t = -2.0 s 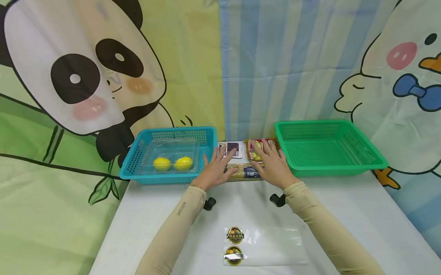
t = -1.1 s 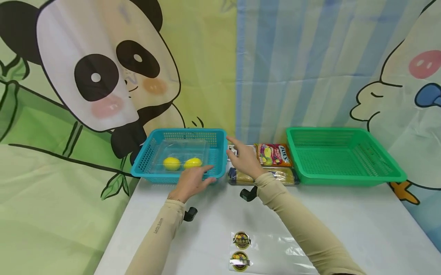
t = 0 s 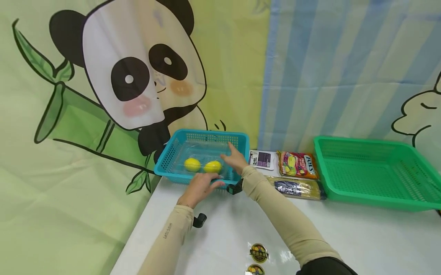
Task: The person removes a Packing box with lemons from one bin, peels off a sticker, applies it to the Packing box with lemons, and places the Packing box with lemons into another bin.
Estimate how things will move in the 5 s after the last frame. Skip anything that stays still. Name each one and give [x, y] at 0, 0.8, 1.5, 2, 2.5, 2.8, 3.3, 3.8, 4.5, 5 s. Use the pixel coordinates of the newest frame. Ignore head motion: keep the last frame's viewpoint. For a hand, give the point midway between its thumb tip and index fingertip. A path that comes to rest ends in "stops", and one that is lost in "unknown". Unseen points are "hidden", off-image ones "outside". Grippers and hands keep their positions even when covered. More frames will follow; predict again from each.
clear plastic box with two lemons: [203, 159] [203, 157] [202, 159] [204, 158] [206, 152] [209, 145] [229, 139] [252, 145] [280, 169] [289, 191]
right hand: [222, 148] [218, 153] [218, 153] [223, 151] [227, 143] [233, 136] [257, 131] [283, 137] [313, 163] [327, 189]

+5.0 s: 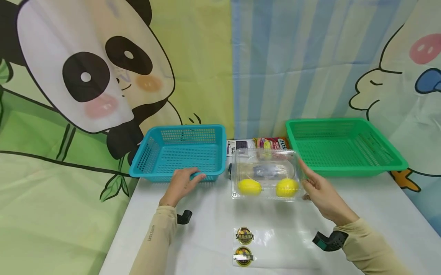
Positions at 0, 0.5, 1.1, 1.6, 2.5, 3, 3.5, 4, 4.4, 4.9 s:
clear plastic box with two lemons: [267, 175] [267, 190] stops
glossy white sticker backing sheet: [274, 247] [274, 247] [274, 247] [274, 247] [274, 247] [281, 241] stops
left hand: [201, 174] [201, 175] [202, 175] [202, 174] [234, 223] [237, 225] [242, 228] [242, 228] [242, 228] [238, 226]
right hand: [300, 169] [297, 185] [297, 186] [300, 186] [260, 226] [254, 229] [254, 230] [253, 231] [250, 232] [245, 234]

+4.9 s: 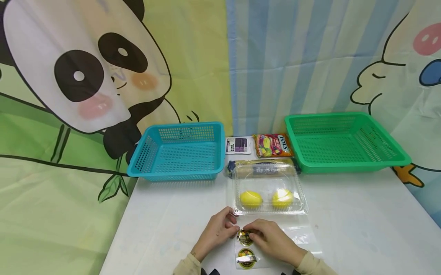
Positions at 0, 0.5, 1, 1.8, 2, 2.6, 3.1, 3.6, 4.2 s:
round gold and black sticker: [245, 238] [245, 237] [245, 237] [246, 239] [247, 238] [252, 235] [260, 229] [258, 225] [266, 191]
left hand: [237, 225] [240, 225] [237, 224] [241, 226] [241, 225] [241, 225] [240, 224] [238, 224] [228, 204]
right hand: [245, 233] [246, 233] [246, 234] [240, 237] [239, 236] [243, 234] [252, 230] [262, 221] [272, 187]

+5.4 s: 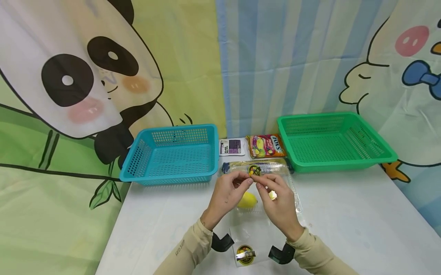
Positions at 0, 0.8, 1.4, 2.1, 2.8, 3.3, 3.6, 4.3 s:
round gold and black sticker: [255, 171] [260, 178] [261, 182] stops
left hand: [251, 180] [251, 181] [252, 186] [251, 188] [251, 186] [256, 183] [258, 187] [254, 187]
right hand: [254, 182] [267, 179] [269, 184] [268, 186] [269, 186] [262, 183] [260, 188] [266, 190]

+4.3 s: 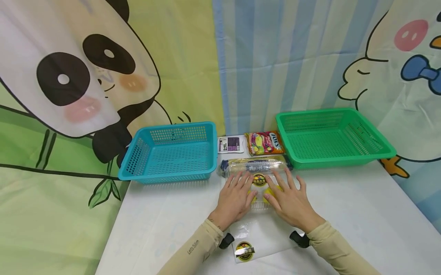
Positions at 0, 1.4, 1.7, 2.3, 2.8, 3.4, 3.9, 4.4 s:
clear plastic box with two lemons: [261, 187] [261, 187] [262, 188] [262, 188] [263, 187] [263, 184] [262, 180] [268, 167]
round gold and black sticker: [259, 180] [259, 180] [259, 179] [260, 179] [258, 179] [257, 177] [257, 172] [261, 160]
left hand: [253, 184] [235, 181] [235, 181] [236, 183] [235, 184] [232, 185] [230, 183] [233, 172]
right hand: [265, 187] [314, 166] [318, 164] [320, 161] stops

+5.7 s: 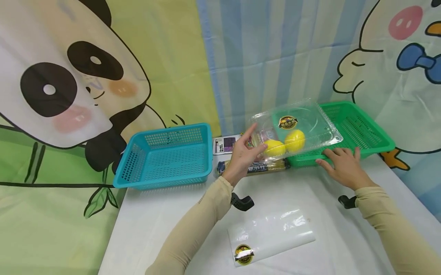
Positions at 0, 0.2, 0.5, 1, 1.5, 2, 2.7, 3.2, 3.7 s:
clear plastic box with two lemons: [294, 131] [304, 125] [316, 121] [324, 122] [326, 126] [327, 129] [324, 132] stops
round gold and black sticker: [288, 122] [297, 116] [312, 111] [321, 113] [324, 117] [326, 120] [323, 125] stops
left hand: [260, 134] [270, 127] [285, 121] [296, 121] [301, 125] [303, 127] [301, 131] [299, 133] [303, 130]

